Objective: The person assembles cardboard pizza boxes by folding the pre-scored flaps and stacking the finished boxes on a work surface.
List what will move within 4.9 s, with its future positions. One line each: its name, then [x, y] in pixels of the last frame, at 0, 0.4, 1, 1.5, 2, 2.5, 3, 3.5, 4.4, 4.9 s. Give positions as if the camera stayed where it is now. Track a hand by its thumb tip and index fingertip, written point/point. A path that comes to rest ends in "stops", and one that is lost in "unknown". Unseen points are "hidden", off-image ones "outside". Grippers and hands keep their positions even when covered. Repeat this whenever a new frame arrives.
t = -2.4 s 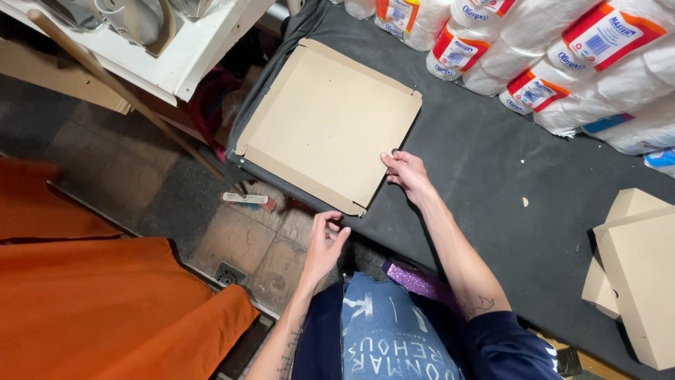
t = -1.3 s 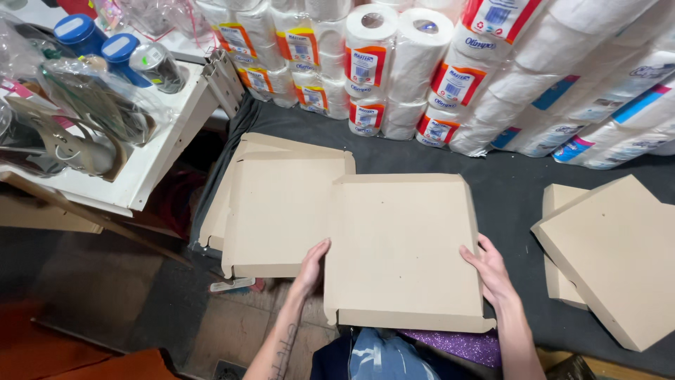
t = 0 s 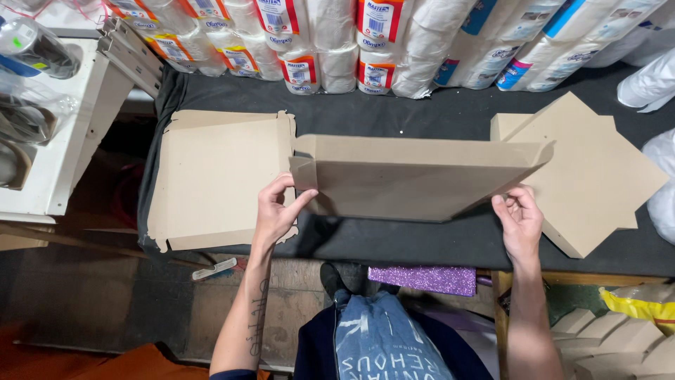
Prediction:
brown cardboard pizza box: [411, 177] [389, 189] [385, 189] [386, 188] [383, 186] [388, 178] [392, 175] [380, 170] [384, 174] [374, 174]
left hand: [317, 192]/[310, 185] [306, 205]/[322, 202] [423, 247]/[421, 246] [425, 239]/[421, 243] [422, 248]/[421, 246] [338, 239]/[350, 230] [377, 238]/[366, 236] [392, 238]/[388, 240] [332, 235]/[336, 234] [374, 254]/[389, 248]
right hand: [496, 198]/[502, 192] [449, 245]/[449, 216] [453, 251]/[449, 246] [452, 248]/[454, 237] [444, 244]/[445, 230] [438, 230]/[424, 218] [391, 264]/[397, 255] [416, 258]/[419, 257] [448, 234]/[441, 231] [400, 256]/[403, 250]

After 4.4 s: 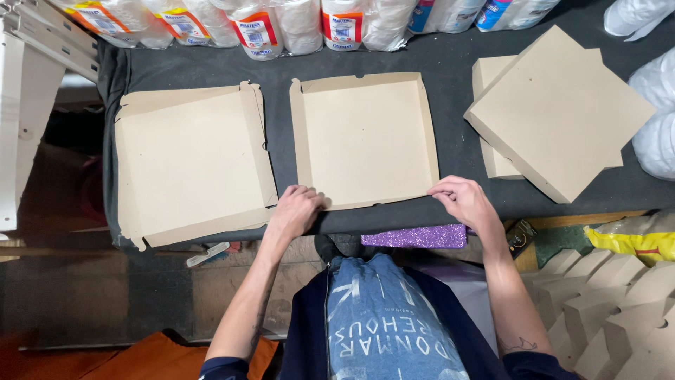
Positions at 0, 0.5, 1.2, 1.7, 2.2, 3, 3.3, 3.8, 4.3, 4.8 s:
brown cardboard pizza box: [364, 140] [353, 142] [352, 135] [359, 136] [360, 146] [362, 146] [390, 134] [451, 156] [519, 186] [568, 231]
left hand: [316, 211]/[320, 209] [362, 226]/[377, 218] [369, 210]/[368, 205] [342, 230]/[357, 216] [369, 221]/[364, 223] [377, 221]/[374, 220] [382, 213]/[386, 213] [378, 178]/[390, 150] [482, 133]/[509, 120] [495, 105]/[473, 97]
right hand: [436, 196]/[428, 194] [388, 224]/[391, 218] [375, 215]/[371, 205] [423, 181]/[412, 171] [381, 235]/[382, 232] [395, 224]/[409, 201] [439, 191]/[445, 178] [573, 193]/[572, 186] [668, 185]/[622, 192] [647, 211]/[611, 193]

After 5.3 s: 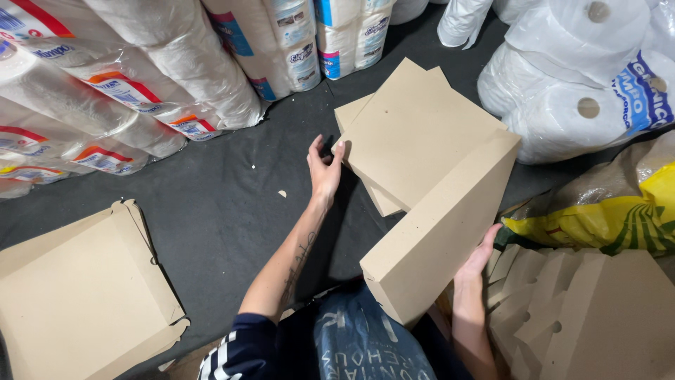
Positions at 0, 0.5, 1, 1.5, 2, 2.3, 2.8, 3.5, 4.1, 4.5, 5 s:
brown cardboard pizza box: [443, 224] [430, 170] [423, 133] [420, 135] [368, 179] stops
brown cardboard pizza box: [82, 302] [82, 302] [82, 302] [82, 302] [82, 302] [82, 302] [85, 314] [80, 319] [80, 313] [64, 320] [113, 313]
brown cardboard pizza box: [417, 132] [353, 163] stops
left hand: [342, 144]/[320, 138] [366, 206]/[335, 170] [369, 146]/[343, 131] [367, 163]/[345, 140] [257, 318]/[260, 305] [233, 376]/[235, 363] outside outside outside outside outside
right hand: [504, 226]/[476, 210] [532, 169]/[512, 168] [511, 146]/[508, 154] [514, 161]/[517, 163] [244, 301]/[238, 288] [157, 299]/[161, 274] [125, 312]/[145, 284] [137, 315]/[150, 288] [137, 316]/[155, 282] [115, 317]/[135, 292] [180, 299]/[177, 267]

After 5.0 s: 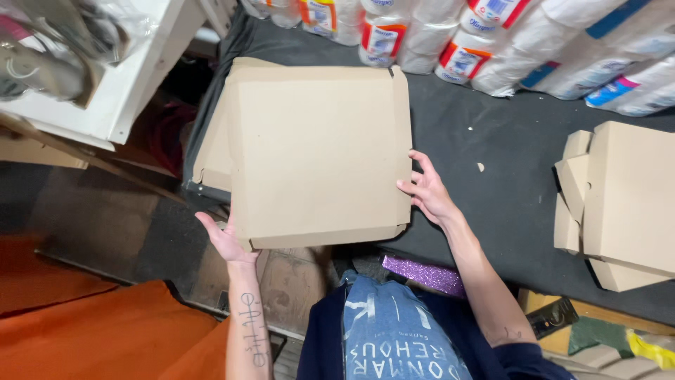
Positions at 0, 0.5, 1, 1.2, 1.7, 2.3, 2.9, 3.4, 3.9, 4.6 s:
brown cardboard pizza box: [322, 156] [457, 155] [439, 154] [439, 164] [442, 160] [437, 160] [422, 163] [416, 166] [416, 166] [432, 167]
left hand: [195, 216]/[238, 183] [354, 155]/[349, 151] [352, 183]/[370, 181] [378, 205]/[393, 196] [459, 231]/[450, 232] [436, 237]/[436, 229] [424, 260]/[438, 259] [441, 243]/[433, 243] [443, 243]/[444, 242] [420, 257]/[419, 253]
right hand: [399, 182]/[407, 156] [538, 204]/[553, 197] [488, 239]/[485, 222] [477, 253]/[473, 243] [485, 251]/[486, 247] [479, 245]/[479, 236] [491, 217]/[475, 201] [456, 263]/[459, 260] [450, 245]/[451, 242] [442, 241]/[442, 236]

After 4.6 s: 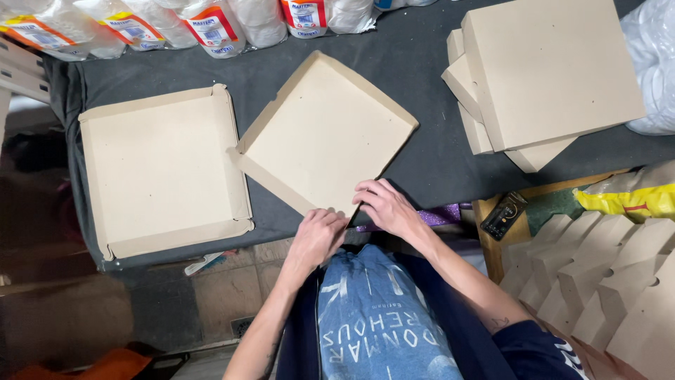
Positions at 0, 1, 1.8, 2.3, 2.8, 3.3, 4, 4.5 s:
brown cardboard pizza box: [325, 137] [321, 136] [326, 139] [325, 148] [326, 142] [326, 143] [322, 80] [446, 84]
left hand: [347, 232]/[346, 227] [355, 214]/[351, 216] [286, 214]/[289, 209] [343, 231]/[356, 222] [350, 218]/[349, 219] [334, 218]/[337, 212] [266, 170]/[271, 163] [355, 145]/[350, 123]
right hand: [361, 206]/[358, 203] [365, 223]/[367, 221] [392, 201]/[386, 199] [377, 211]/[368, 193] [364, 225]/[371, 225] [369, 221]/[369, 216] [423, 157]/[428, 139] [568, 123]/[573, 108]

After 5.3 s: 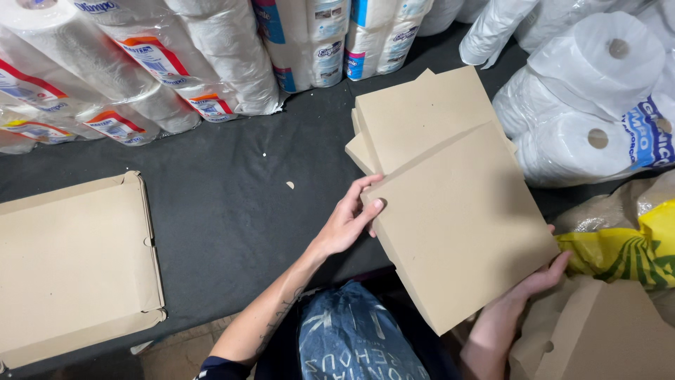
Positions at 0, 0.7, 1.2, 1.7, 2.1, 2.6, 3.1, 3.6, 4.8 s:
brown cardboard pizza box: [461, 225] [457, 129] [459, 133] [439, 133] [436, 136] [435, 138] [436, 137] [435, 132] [429, 153]
left hand: [379, 202]/[382, 178] [371, 74]/[370, 68] [362, 127]/[354, 130] [342, 130]/[348, 134] [349, 137]/[353, 147] [347, 131]/[355, 133] [363, 109]/[356, 93] [363, 103]/[353, 89] [203, 306]/[207, 303]
right hand: [567, 253]/[548, 227] [548, 156]/[563, 157] [559, 123]/[555, 111] [532, 163]/[535, 164] [486, 201]/[472, 203] [443, 222]/[467, 206] [445, 223]/[468, 203] [456, 219]/[474, 199] [327, 223]/[334, 220]

